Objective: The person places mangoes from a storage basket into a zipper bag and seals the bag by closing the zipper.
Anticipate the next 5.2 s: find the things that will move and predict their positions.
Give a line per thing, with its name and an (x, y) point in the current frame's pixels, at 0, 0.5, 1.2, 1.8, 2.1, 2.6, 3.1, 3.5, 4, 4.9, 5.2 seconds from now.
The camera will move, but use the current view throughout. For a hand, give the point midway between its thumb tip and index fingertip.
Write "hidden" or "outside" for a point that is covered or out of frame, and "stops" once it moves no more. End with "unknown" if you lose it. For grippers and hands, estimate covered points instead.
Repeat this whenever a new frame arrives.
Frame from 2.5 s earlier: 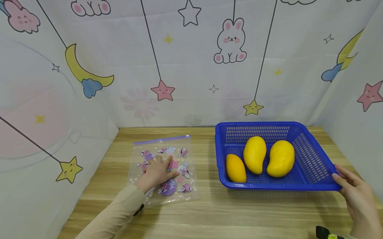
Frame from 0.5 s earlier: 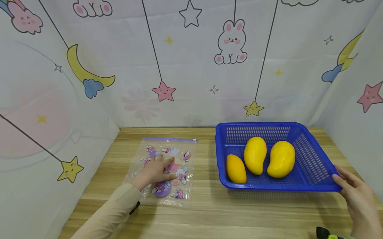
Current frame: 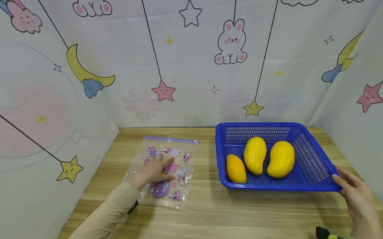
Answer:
left hand: (172, 166) (171, 166) (171, 167) (171, 168) (170, 168) (170, 168) (170, 169) stops

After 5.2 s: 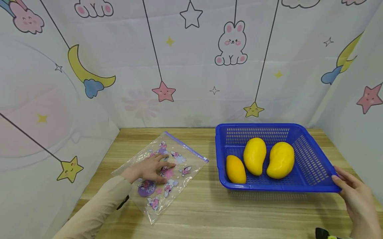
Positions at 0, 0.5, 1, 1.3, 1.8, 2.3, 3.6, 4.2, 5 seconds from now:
left hand: (169, 171) (172, 169) (174, 167) (174, 164) (171, 161) (169, 159) (169, 161) stops

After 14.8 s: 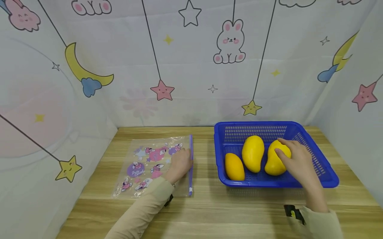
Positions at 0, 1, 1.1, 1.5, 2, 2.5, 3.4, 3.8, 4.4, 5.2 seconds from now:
clear printed zipper bag with purple zip: (157, 166) (157, 165) (158, 165) (161, 165) (164, 164) (166, 163) (172, 161) (176, 160) (182, 159) (187, 157)
left hand: (186, 157) (183, 157) (183, 157) (185, 155) (187, 152) (188, 148) (191, 143) (195, 141) (198, 140) (197, 132)
right hand: (272, 144) (247, 142) (245, 142) (236, 143) (227, 145) (221, 146) (211, 146) (206, 145) (206, 140) (212, 141)

